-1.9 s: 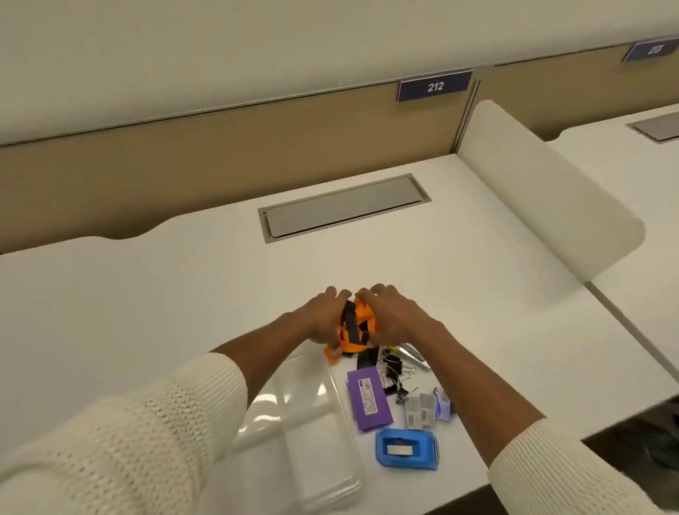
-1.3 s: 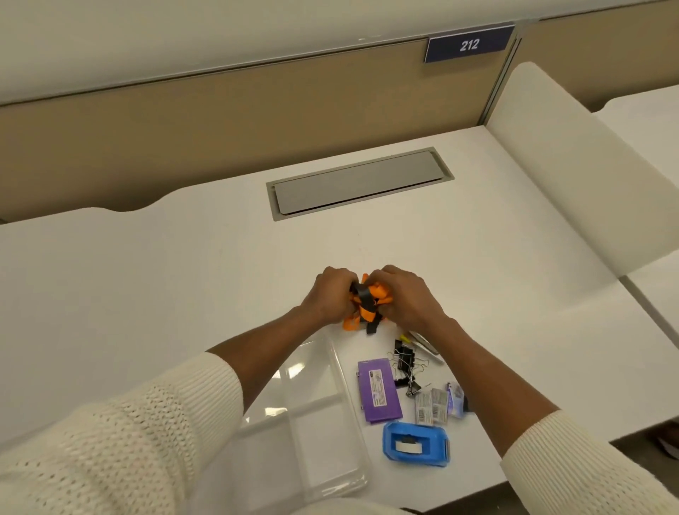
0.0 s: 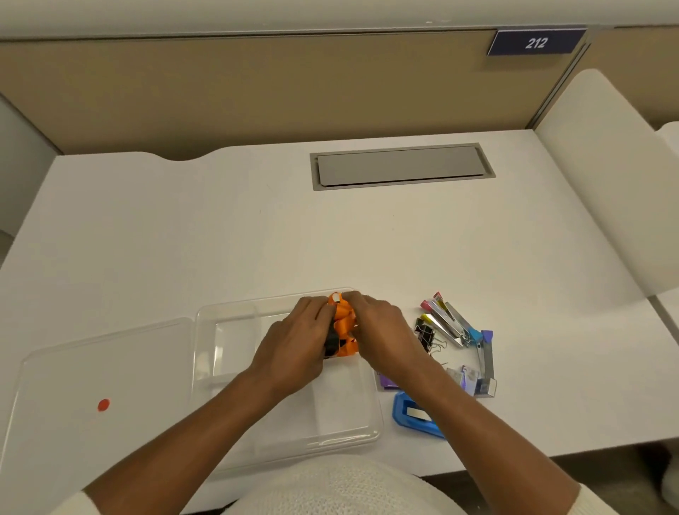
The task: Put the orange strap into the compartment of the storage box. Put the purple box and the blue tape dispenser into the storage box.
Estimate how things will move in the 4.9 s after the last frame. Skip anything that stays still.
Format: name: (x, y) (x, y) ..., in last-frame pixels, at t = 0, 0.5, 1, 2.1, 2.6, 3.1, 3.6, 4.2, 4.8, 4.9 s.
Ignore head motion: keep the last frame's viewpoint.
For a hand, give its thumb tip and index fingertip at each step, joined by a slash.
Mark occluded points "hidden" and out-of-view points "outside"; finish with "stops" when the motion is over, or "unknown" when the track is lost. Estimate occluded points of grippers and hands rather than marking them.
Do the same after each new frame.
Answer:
orange and black strap: (339, 327) (334, 314) (339, 324) (355, 337) (337, 324) stops
purple box: (387, 381) (387, 381) (387, 381) (387, 381) (414, 377) (414, 379) (289, 335) (220, 341) (239, 343) (240, 343)
blue tape dispenser: (415, 416) (415, 416) (415, 416) (415, 416) (414, 412) (423, 424) (387, 376) (278, 318) (271, 326) (270, 326)
left hand: (319, 346)/(333, 310) (318, 345)/(337, 319) (326, 337)/(330, 328) (334, 329)/(342, 326) (398, 392)/(407, 334) (402, 398)/(409, 335) (303, 375)/(283, 300) (229, 377)/(229, 315) (241, 379)/(248, 325) (243, 377)/(247, 327)
right hand: (352, 329)/(342, 299) (348, 346)/(339, 335) (363, 346)/(341, 334) (404, 351)/(397, 344) (424, 446)/(420, 397) (434, 472)/(435, 419) (375, 400)/(397, 357) (267, 335)/(290, 305) (256, 344)/(280, 314) (256, 338)/(281, 314)

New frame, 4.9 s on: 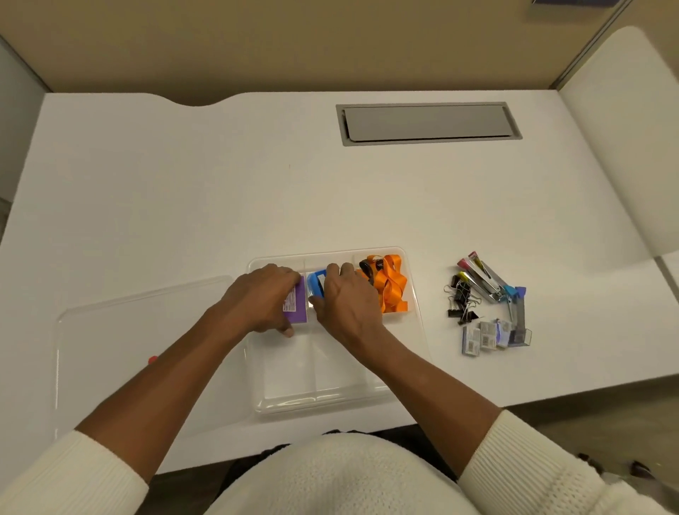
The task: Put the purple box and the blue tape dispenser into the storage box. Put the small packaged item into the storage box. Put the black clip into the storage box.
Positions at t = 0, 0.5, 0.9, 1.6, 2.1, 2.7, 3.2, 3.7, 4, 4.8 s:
blue tape dispenser: (316, 284) (329, 291) stops
bunch of small white and blue packets: (492, 336) (492, 336) (496, 335) (504, 335) (502, 334) (409, 343) (408, 361) stops
bunch of black binder clips: (463, 299) (463, 299) (463, 299) (463, 299) (463, 299) (463, 299) (463, 299) (465, 304) (469, 309) (477, 319)
left hand: (300, 332)/(297, 284) (309, 329)/(297, 293) (442, 309)/(429, 283) (479, 353)/(492, 326) (479, 361)/(485, 332) (405, 366)/(384, 327) (444, 323)/(429, 305) (468, 288)/(453, 274) (479, 295)/(454, 269) (479, 304)/(456, 273)
right hand: (309, 295)/(330, 271) (367, 309)/(370, 296) (468, 315)/(480, 297) (498, 344)/(503, 320) (493, 346)/(500, 317) (400, 357)/(404, 319) (457, 313)/(489, 302) (449, 309)/(479, 299) (465, 320)/(476, 310) (468, 326)/(484, 316)

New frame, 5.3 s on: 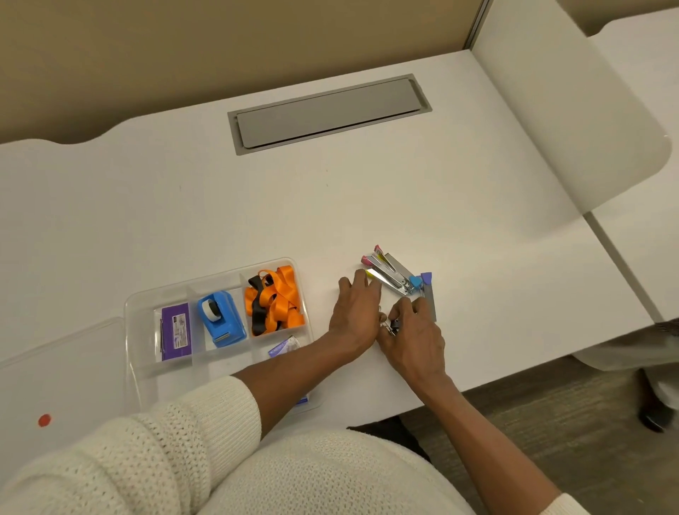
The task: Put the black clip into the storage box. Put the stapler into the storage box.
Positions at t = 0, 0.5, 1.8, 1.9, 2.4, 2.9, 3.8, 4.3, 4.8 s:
bunch of black binder clips: (387, 324) (387, 322) (237, 345) (229, 353) (202, 383) (199, 392) (216, 389) (202, 381) (202, 381)
bunch of black binder clips: (392, 327) (392, 327) (376, 320) (376, 319) (375, 316) (373, 316) (236, 366) hidden hidden
left hand: (375, 310)/(375, 292) (379, 317)/(373, 306) (252, 321)/(257, 320) (246, 326)/(249, 325) (219, 357)/(219, 353) (218, 365)/(215, 362) (220, 394)/(210, 368) (230, 364)/(219, 342) (359, 296)/(359, 269)
right hand: (378, 324)/(396, 318) (377, 328)/(392, 316) (371, 324)/(376, 318) (371, 326)/(375, 320) (361, 326)/(368, 319) (361, 328)/(364, 328) (225, 377)/(221, 356) (246, 349)/(250, 328) (398, 297)/(425, 267)

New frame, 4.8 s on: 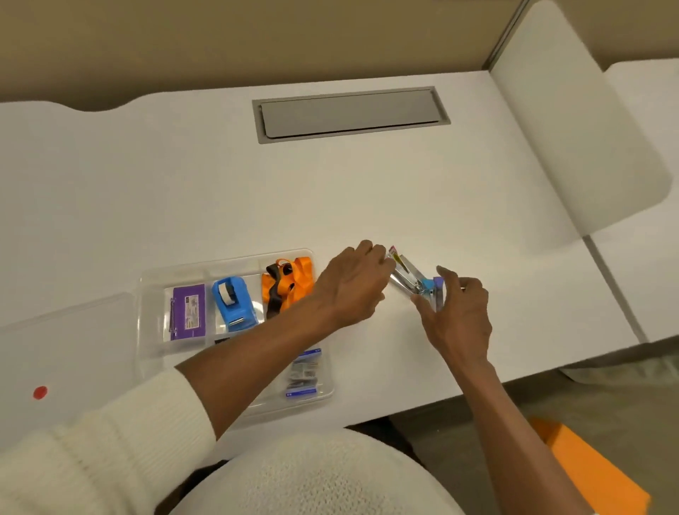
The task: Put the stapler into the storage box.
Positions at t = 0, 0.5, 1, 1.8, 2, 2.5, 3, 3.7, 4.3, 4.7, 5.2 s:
pink and yellow metal staplers: (402, 279) (416, 283) (414, 286) (302, 293) (197, 348) (178, 370) (159, 392) stops
blue and purple metal staplers: (431, 286) (427, 278) (430, 286) (379, 294) (305, 324) (223, 383) (196, 385) (163, 394) (148, 398) (160, 388) (157, 386)
left hand: (378, 292)/(380, 266) (391, 273)/(400, 265) (381, 280)/(391, 278) (308, 303)/(296, 303) (217, 354)/(198, 364) (186, 387)/(176, 363) (133, 385)/(114, 383) (134, 395)/(134, 396) (131, 395)/(131, 395) (133, 395)/(130, 398) (134, 392)/(124, 400)
right hand: (413, 297)/(440, 271) (430, 284)/(428, 273) (430, 281)/(435, 277) (377, 287)/(381, 280) (299, 324)/(305, 314) (216, 378)/(223, 372) (186, 377)/(198, 370) (159, 371)/(170, 351) (140, 395)/(146, 370) (177, 403)/(166, 375) (164, 408)/(167, 392)

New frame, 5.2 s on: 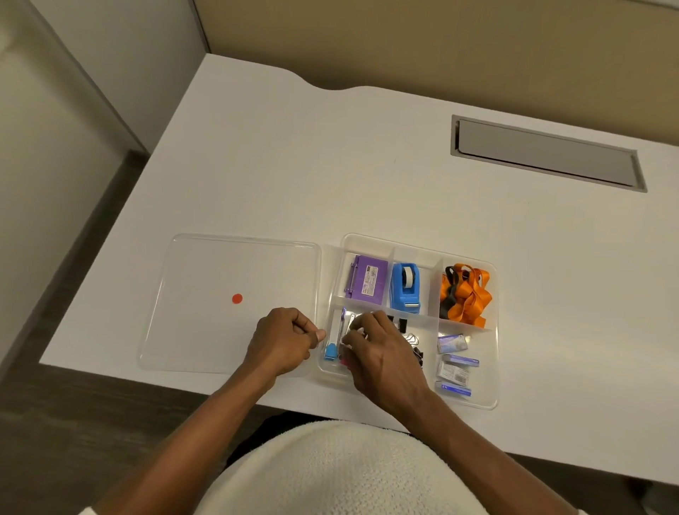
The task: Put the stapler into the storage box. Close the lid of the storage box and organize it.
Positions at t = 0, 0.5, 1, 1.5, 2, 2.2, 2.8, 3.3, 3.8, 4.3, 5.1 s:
clear plastic lid with red dot: (237, 298) (237, 298) (237, 298) (236, 297) (211, 291) (221, 272) (409, 303) (414, 304) (415, 311) stops
left hand: (321, 329)/(316, 332) (323, 328)/(312, 332) (207, 292)/(187, 294) (163, 303)/(147, 306) (168, 277)/(118, 301) (178, 264)/(138, 287) (358, 294)/(318, 282) (376, 313)/(335, 290) (377, 321)/(329, 284) (397, 326)/(364, 259) (394, 339)/(366, 265)
right hand: (344, 354)/(349, 341) (360, 362)/(360, 352) (283, 320)/(287, 295) (280, 321)/(297, 276) (244, 283)/(281, 257) (248, 266)/(292, 228) (455, 309)/(480, 292) (453, 334)/(478, 304) (453, 340)/(486, 302) (440, 339)/(484, 297) (445, 310)/(480, 281)

